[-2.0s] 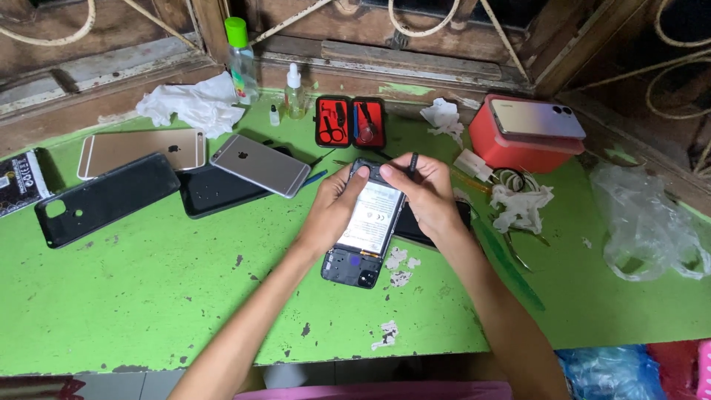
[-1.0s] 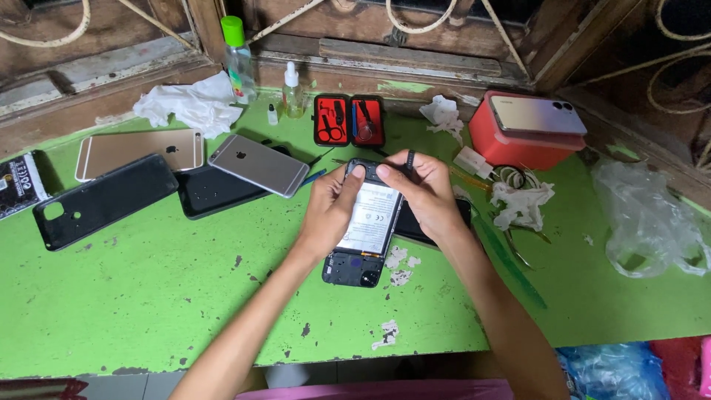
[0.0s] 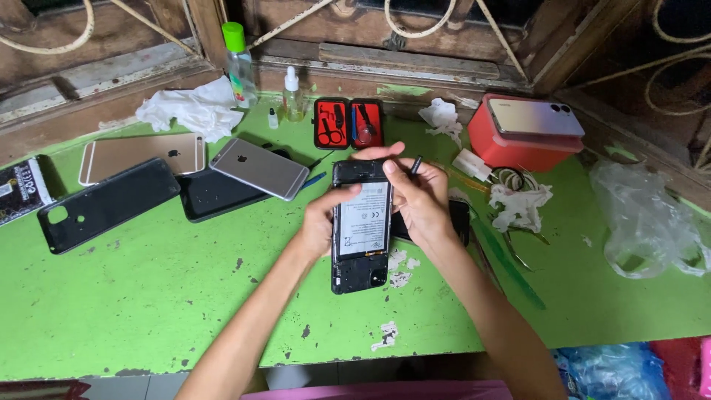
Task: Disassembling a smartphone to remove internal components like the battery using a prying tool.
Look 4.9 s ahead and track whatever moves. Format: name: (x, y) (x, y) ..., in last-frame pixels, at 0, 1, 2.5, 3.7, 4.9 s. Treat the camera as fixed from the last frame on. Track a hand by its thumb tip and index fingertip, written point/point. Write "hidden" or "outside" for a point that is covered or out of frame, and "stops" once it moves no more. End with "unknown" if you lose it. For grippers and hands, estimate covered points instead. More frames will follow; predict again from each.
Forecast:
opened smartphone with exposed battery: (361, 226) (357, 200) (338, 239) (328, 228) (329, 225)
small black screwdriver: (416, 168) (418, 175) (421, 191) (407, 225) (395, 226)
left hand: (363, 188)/(382, 185) (378, 176)/(355, 147) (385, 254)/(386, 223) (377, 234)/(375, 204) (372, 242)/(370, 215)
right hand: (384, 164)/(381, 166) (392, 163)/(390, 165) (417, 189)/(401, 181) (406, 224)/(409, 228) (401, 245)/(398, 242)

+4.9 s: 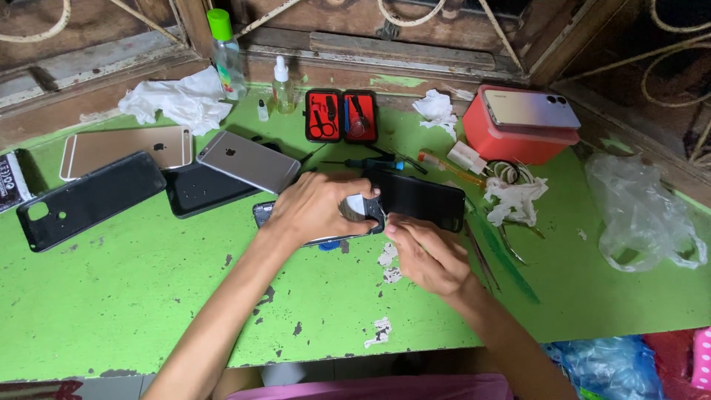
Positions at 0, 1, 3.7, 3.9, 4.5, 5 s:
small black screwdriver: (388, 220) (398, 223) (403, 228) (406, 234) (402, 221) (396, 217)
right hand: (393, 239)/(390, 237) (403, 239)/(407, 225) (405, 242)/(413, 247) (403, 238)/(411, 248) (405, 237)/(416, 230) (406, 235)/(403, 230)

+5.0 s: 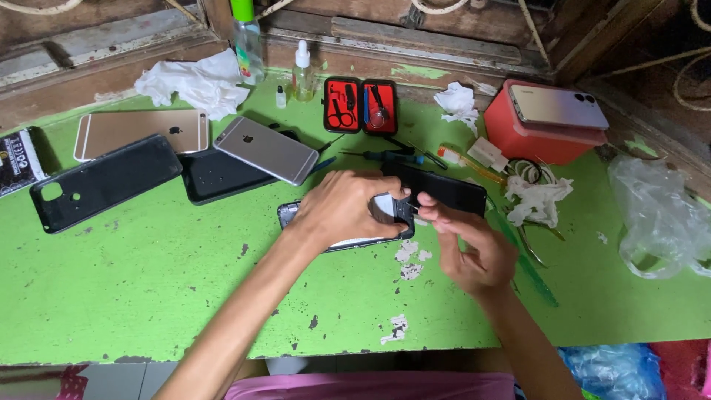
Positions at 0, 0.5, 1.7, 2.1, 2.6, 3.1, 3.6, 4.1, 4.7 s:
small black screwdriver: (422, 211) (428, 240) (425, 213) (421, 215) (407, 213) (417, 222) (418, 220) (422, 218) (410, 219)
right hand: (431, 230)/(430, 225) (416, 233)/(427, 229) (439, 221)/(443, 222) (429, 233)/(435, 225) (424, 246)/(424, 230) (414, 245)/(418, 231) (429, 246)/(425, 233) (435, 251)/(431, 236) (414, 247)/(411, 249)

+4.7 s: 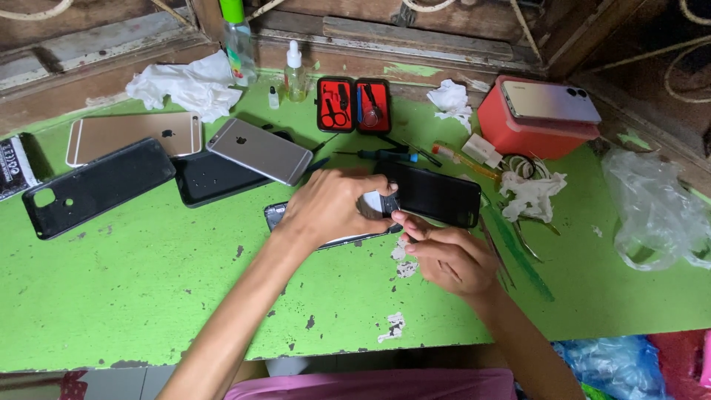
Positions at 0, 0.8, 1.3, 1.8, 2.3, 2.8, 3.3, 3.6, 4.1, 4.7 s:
small black screwdriver: (402, 218) (411, 218) (405, 217) (413, 211) (419, 207) (414, 203) (416, 197) (438, 167) (436, 177) (424, 153)
black phone back cover: (430, 193) (430, 193) (430, 193) (430, 193) (430, 193) (430, 193) (430, 193) (412, 193) (403, 199) (397, 196)
left hand: (381, 231)/(379, 201) (388, 237)/(383, 205) (384, 242)/(379, 209) (392, 237)/(384, 202) (389, 210)/(384, 172) (380, 179)/(388, 185) (371, 175)/(376, 181) (360, 175)/(364, 179) (363, 181)/(362, 183) (370, 191)/(368, 196)
right hand: (407, 245)/(404, 248) (416, 242)/(422, 235) (408, 236)/(412, 239) (412, 230)/(414, 235) (399, 204)/(405, 178) (383, 202)/(386, 208) (388, 203)/(387, 204) (436, 171)/(437, 149) (422, 183)/(424, 186) (427, 168)/(426, 148)

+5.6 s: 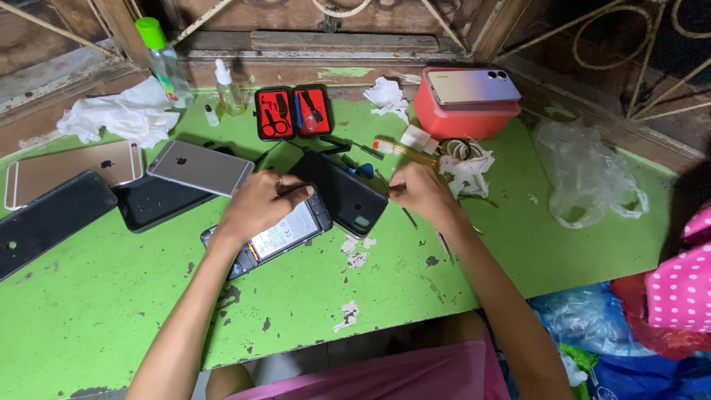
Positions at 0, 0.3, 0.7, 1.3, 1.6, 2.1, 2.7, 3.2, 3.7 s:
pink metal tweezers: (444, 244) (444, 244) (444, 244) (444, 244) (434, 218) (434, 178) (350, 194) (351, 201) (351, 205)
thin metal pry tool: (407, 213) (401, 198) (400, 191) (395, 193) (395, 193) (395, 193) hidden hidden hidden
left hand: (310, 197)/(310, 200) (311, 199)/(312, 201) (313, 200)/(312, 203) (312, 198)/(313, 200) (311, 197)/(313, 200) (311, 196)/(312, 199) (309, 182)/(312, 184) (306, 182)/(316, 181) (313, 179)/(310, 177)
right hand: (389, 199)/(391, 192) (391, 186)/(393, 192) (396, 172)/(394, 173) (416, 188)/(418, 190) (428, 233)/(440, 228) (430, 187)/(423, 180) (334, 195)/(336, 190) (341, 198)/(342, 197) (341, 203)/(343, 195)

